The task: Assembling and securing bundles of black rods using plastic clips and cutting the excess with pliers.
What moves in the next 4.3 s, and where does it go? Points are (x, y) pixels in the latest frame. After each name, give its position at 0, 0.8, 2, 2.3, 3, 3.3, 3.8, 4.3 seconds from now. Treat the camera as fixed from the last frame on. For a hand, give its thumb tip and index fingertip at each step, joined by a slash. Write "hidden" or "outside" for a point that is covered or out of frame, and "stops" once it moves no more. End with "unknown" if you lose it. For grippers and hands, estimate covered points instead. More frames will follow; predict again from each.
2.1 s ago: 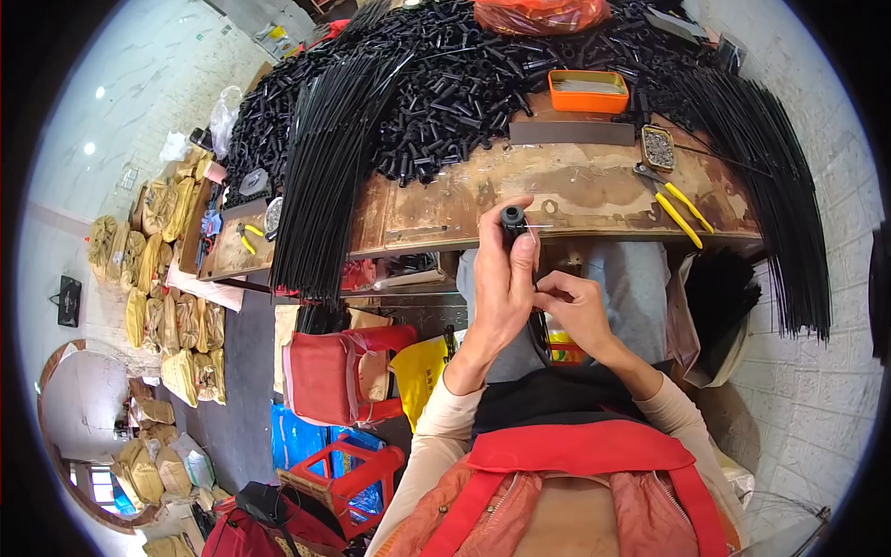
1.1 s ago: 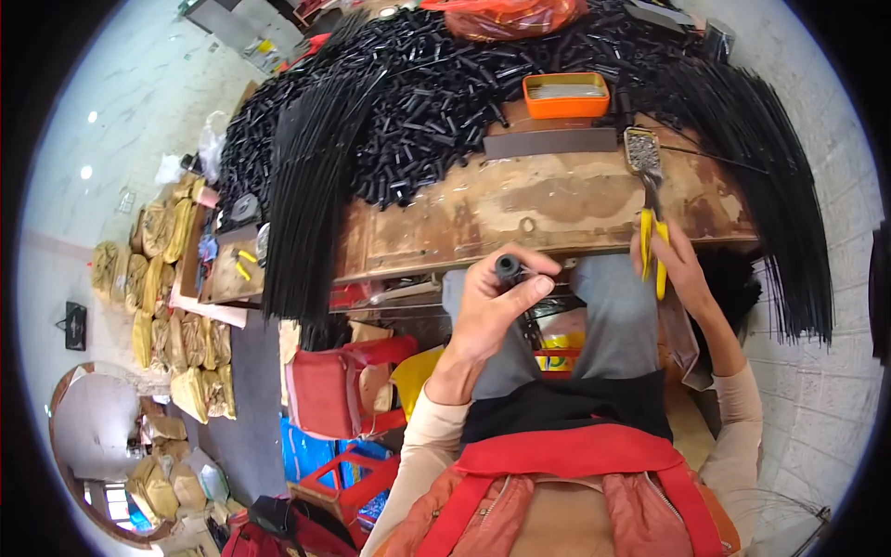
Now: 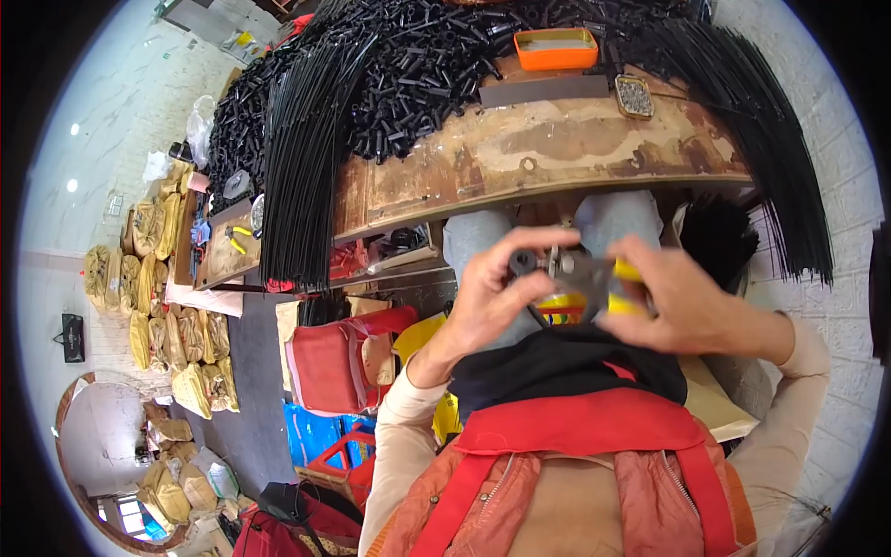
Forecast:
black rod bundle with plastic cap: (529, 276) (521, 262) (534, 259) (507, 250) (542, 250) (540, 249) (557, 248) (561, 256)
yellow-handled pliers: (601, 281) (599, 270) (602, 270) (610, 225) (620, 91) (650, 72) (638, 193) (647, 191)
left hand: (557, 282)/(565, 234) (542, 263)/(560, 221) (546, 257)/(540, 248) (489, 219)/(504, 194) (546, 228)/(564, 209) (525, 223)/(551, 180) (549, 211)/(577, 185) (558, 224)/(588, 200)
right hand: (608, 331)/(607, 284) (617, 325)/(612, 287) (605, 288)/(618, 302) (620, 223)/(622, 209) (633, 100)/(632, 92) (636, 87)/(640, 95) (598, 224)/(597, 221) (603, 224)/(607, 209)

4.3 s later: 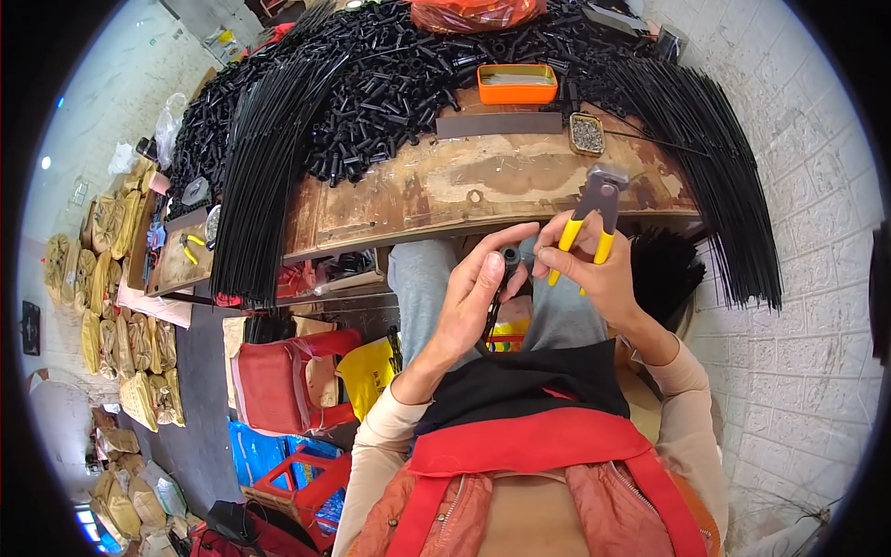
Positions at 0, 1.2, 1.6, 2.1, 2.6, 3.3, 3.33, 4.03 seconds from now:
black rod bundle with plastic cap: (501, 285) (496, 285) (487, 277) (505, 268) (502, 281) (519, 262) (518, 259) (251, 291)
yellow-handled pliers: (590, 226) (558, 246) (550, 220) (563, 285) (569, 303) (592, 272) (592, 268) (551, 196)
left hand: (500, 254)/(532, 232) (483, 254)/(521, 229) (470, 241)/(506, 214) (492, 237)/(526, 258) (488, 253)/(519, 275) (510, 244)/(539, 258) (510, 243)/(539, 255) (73, 254)/(98, 187)
right hand: (545, 255)/(549, 241) (522, 267)/(520, 264) (528, 245)/(532, 236) (558, 293)/(549, 280) (559, 306)/(577, 331) (589, 294)/(578, 269) (589, 292)/(578, 266) (548, 210)/(546, 186)

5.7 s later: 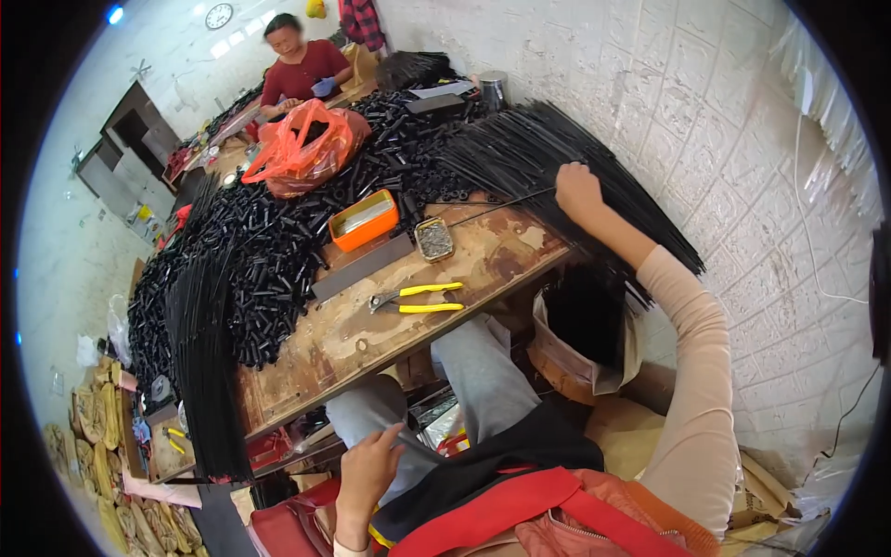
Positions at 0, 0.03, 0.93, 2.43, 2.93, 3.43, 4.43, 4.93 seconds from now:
yellow-handled pliers: (415, 298) (415, 298) (415, 298) (415, 298) (415, 298) (415, 298) (407, 297) (448, 282)
bundle of thin black rods: (557, 191) (555, 189) (590, 117) (299, 291) (316, 350) (353, 326) (298, 364) (309, 294)
left hand: (401, 450)/(400, 429) (406, 449)/(404, 428) (415, 457)/(416, 435) (327, 365)/(353, 351) (333, 378)/(361, 341) (359, 337)/(380, 312) (314, 376)/(327, 346) (319, 312)/(340, 290)
right hand: (566, 184)/(567, 179) (569, 184)/(569, 178) (558, 126)/(573, 132) (258, 145)/(248, 168) (482, 161)/(490, 163) (533, 170)/(532, 161) (430, 307)/(419, 283) (278, 209)/(264, 218)

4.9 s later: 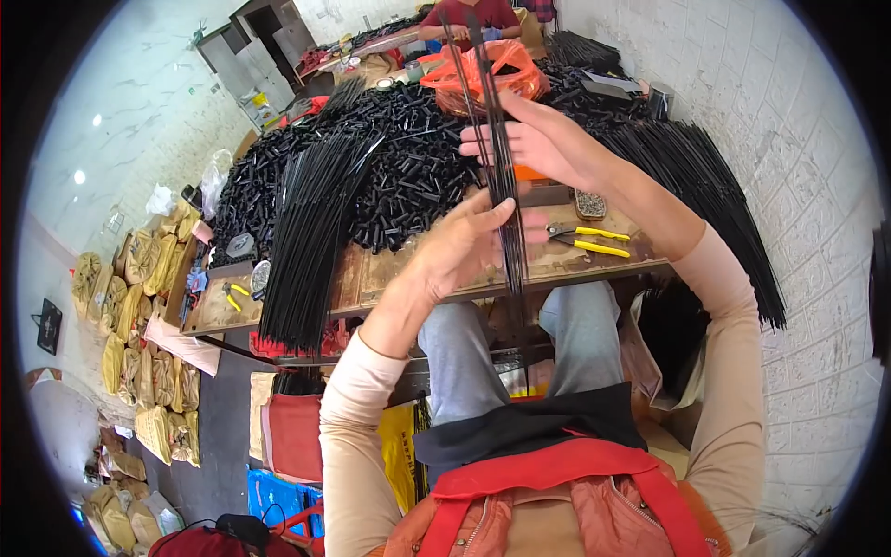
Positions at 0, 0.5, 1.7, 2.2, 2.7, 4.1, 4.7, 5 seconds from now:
bundle of thin black rods: (501, 188) (515, 241) (515, 246) (514, 231) (513, 204) (511, 236) stops
left hand: (507, 205)/(526, 198) (512, 237)/(540, 240) (462, 230)/(470, 223) (509, 241)/(513, 222) (516, 240)/(520, 213) (517, 226)/(518, 209) (506, 220)/(512, 203) (504, 223)/(511, 205)
right hand: (510, 105)/(478, 111) (496, 150)/(466, 168) (507, 280)/(496, 271) (523, 284)/(506, 267) (528, 158)/(533, 159) (558, 225)/(530, 199) (579, 216)/(553, 186) (574, 219)/(548, 191)

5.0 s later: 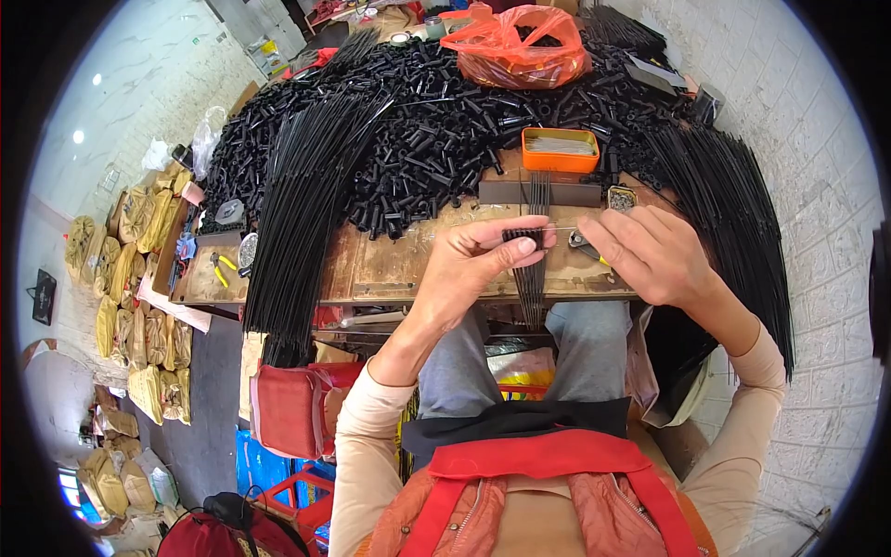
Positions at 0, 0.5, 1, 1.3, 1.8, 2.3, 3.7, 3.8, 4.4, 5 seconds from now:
bundle of thin black rods: (530, 258) (527, 256) (526, 256) (529, 257) (536, 237) (536, 236) (536, 240) (536, 240) (534, 237) hidden
thin metal wire pin: (557, 230) (548, 225) (547, 230) (532, 234) (535, 299) (537, 313) (526, 322) (527, 321) (541, 308) hidden
thin metal wire pin: hidden hidden hidden hidden hidden hidden (552, 180) (553, 179) (552, 178) (562, 206)
left hand: (529, 244)/(541, 220) (524, 240)/(537, 217) (518, 241)/(530, 219) (524, 277)/(533, 236) (542, 314)/(558, 261) (540, 314)/(565, 263) (539, 296)/(559, 261) (542, 299)/(560, 261) (544, 310)/(561, 261) unknown
right hand: (614, 254)/(592, 219) (606, 256)/(581, 220) (602, 255)/(578, 222) (593, 226)/(575, 198) (570, 154)/(570, 151) (561, 143)/(563, 144) (576, 195)/(559, 180) (577, 195)/(560, 179) (568, 183)/(561, 177) (557, 187)/(555, 183)

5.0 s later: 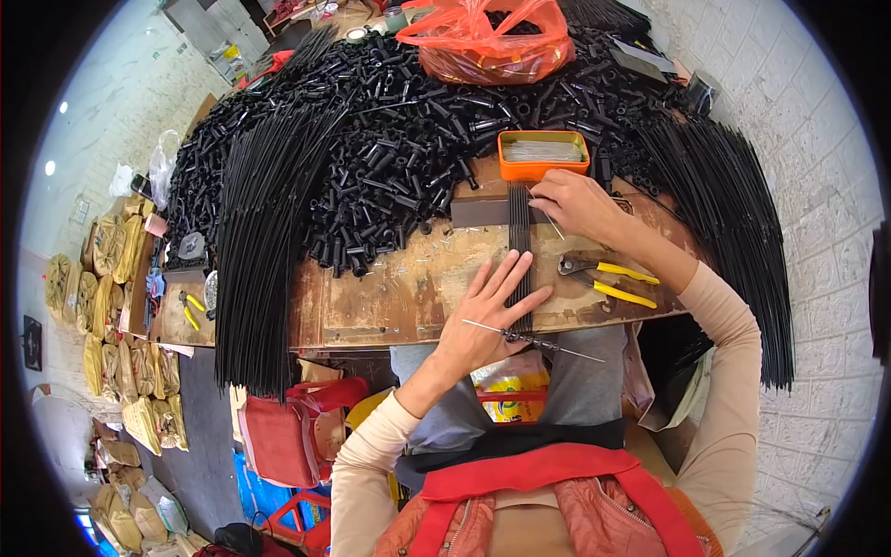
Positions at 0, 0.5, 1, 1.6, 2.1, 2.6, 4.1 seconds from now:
thin metal wire pin: hidden hidden (532, 339) hidden hidden hidden (553, 333)
thin metal wire pin: (548, 220) (532, 188) (532, 189) (531, 190) (530, 188) (528, 185) (535, 184)
right hand: (542, 200)/(539, 194) (547, 198)/(548, 195) (550, 205)/(546, 197) (553, 214)/(546, 198) (555, 203)/(542, 188) (550, 193)/(542, 186) (546, 192)/(541, 186)

